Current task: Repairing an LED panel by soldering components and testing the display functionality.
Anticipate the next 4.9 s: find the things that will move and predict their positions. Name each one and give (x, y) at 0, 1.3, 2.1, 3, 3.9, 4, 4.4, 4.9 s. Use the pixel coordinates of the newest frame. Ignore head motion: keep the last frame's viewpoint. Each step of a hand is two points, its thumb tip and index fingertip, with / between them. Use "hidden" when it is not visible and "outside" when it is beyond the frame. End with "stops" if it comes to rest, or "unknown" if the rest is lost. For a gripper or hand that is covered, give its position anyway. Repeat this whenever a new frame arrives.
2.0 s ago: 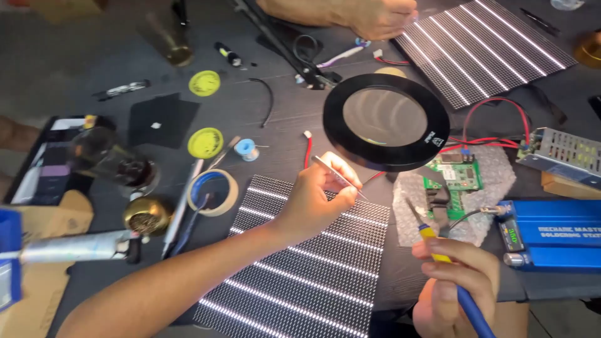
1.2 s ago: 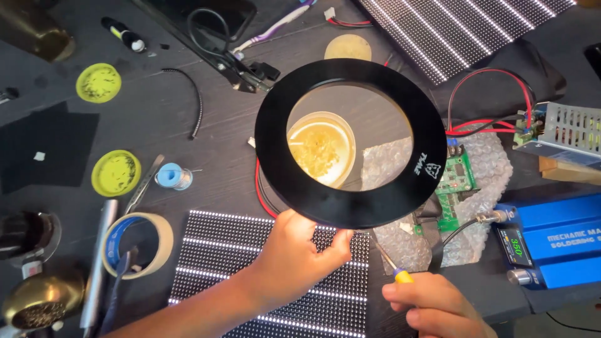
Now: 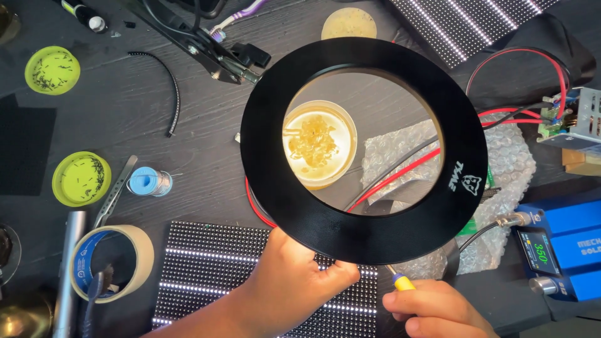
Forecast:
blue and yellow soldering iron: (409, 291) (408, 288) (408, 288) (423, 294) (415, 291) stops
right hand: outside/(415, 333) outside/(416, 326) outside/(417, 327) outside/(438, 337) outside/(421, 331) stops

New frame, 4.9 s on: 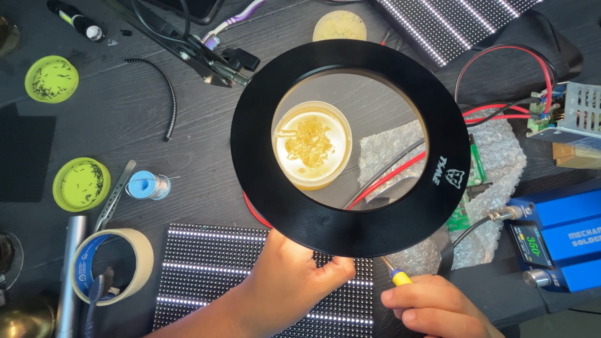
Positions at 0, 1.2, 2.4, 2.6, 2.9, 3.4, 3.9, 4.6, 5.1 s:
blue and yellow soldering iron: (407, 286) (420, 290) (417, 291) (417, 291) (426, 294) outside outside outside outside
thin metal tweezers: hidden hidden hidden hidden hidden hidden (132, 331) outside outside
left hand: (336, 250)/(307, 272) (336, 247)/(318, 262) (337, 246)/(319, 262) (338, 247)/(318, 266) (340, 247)/(333, 255) (287, 278)/(300, 260) outside outside/(446, 284) outside/(446, 285)
right hand: outside/(412, 323) outside/(433, 330) outside/(426, 326) outside/(426, 326) outside/(433, 330) outside outside outside outside

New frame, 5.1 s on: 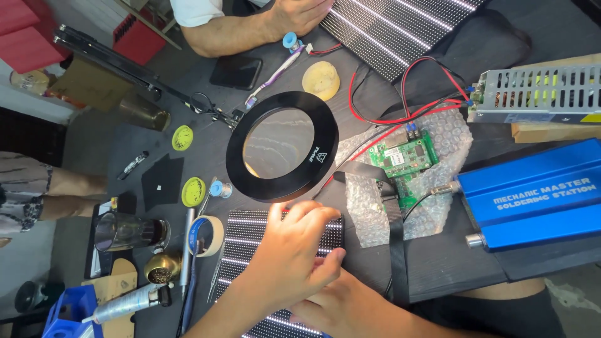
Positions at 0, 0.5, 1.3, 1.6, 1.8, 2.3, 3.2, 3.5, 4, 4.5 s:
left hand: (341, 250)/(336, 220) (338, 251)/(333, 212) (344, 259)/(335, 214) (349, 260)/(339, 221) (349, 259)/(340, 223) (349, 261)/(339, 218) (358, 261)/(340, 221) (358, 261)/(339, 214) (367, 272)/(341, 222) (371, 277)/(341, 218)
right hand: (292, 308)/(286, 297) (292, 314)/(288, 303) (292, 312)/(294, 306) (291, 316)/(288, 299) (293, 315)/(293, 303) (294, 316)/(292, 302) (297, 308)/(295, 306) (301, 304)/(295, 304) (301, 303)/(291, 300) (306, 313)/(293, 305)

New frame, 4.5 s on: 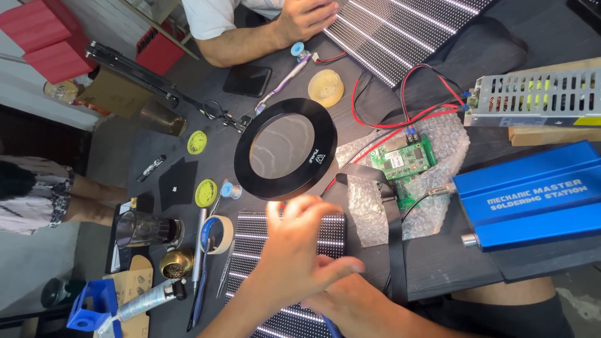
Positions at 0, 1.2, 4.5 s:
blue and yellow soldering iron: (331, 326) (331, 326) outside
left hand: (362, 267)/(339, 215) (364, 268)/(340, 221) outside
right hand: (306, 304)/(294, 297) (302, 302)/(290, 294) outside

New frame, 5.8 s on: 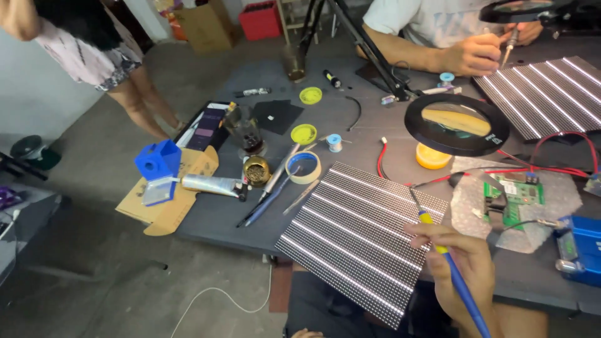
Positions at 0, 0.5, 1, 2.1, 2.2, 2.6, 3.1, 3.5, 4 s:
blue and yellow soldering iron: (447, 263) (517, 264) (502, 256) (462, 249) (457, 247) (441, 253) (412, 298) (422, 304) (410, 326)
small black and white spool: (241, 189) (241, 189) (241, 189) (233, 189) (235, 187) (238, 192) (361, 280) (379, 277) (366, 294)
right hand: (433, 255)/(436, 245) (531, 241)/(498, 257) (510, 230)/(481, 250) (463, 232)/(436, 241) (455, 234)/(429, 243) (416, 250)/(409, 242) (379, 295)/(372, 280) (392, 294)/(392, 282) (378, 317)/(377, 303)

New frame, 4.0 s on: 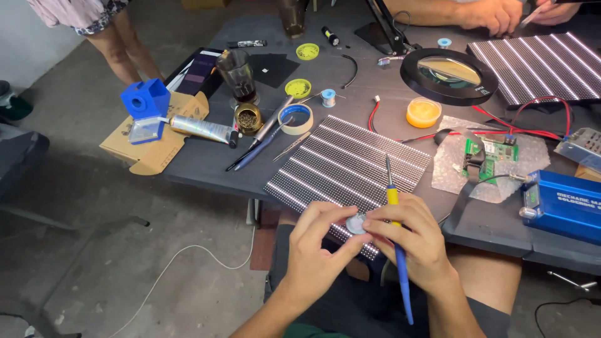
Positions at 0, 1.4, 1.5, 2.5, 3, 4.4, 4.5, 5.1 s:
small black and white spool: (357, 224) (359, 229) (358, 229) (361, 231) (360, 231) (360, 237) (365, 232) (369, 224)
left hand: (369, 235)/(355, 208) (349, 230)/(363, 219) (359, 239)/(363, 221) (352, 240)/(362, 222) (352, 240)/(358, 219) (347, 234)/(341, 225) (346, 234)/(341, 225) (362, 233)/(360, 224)

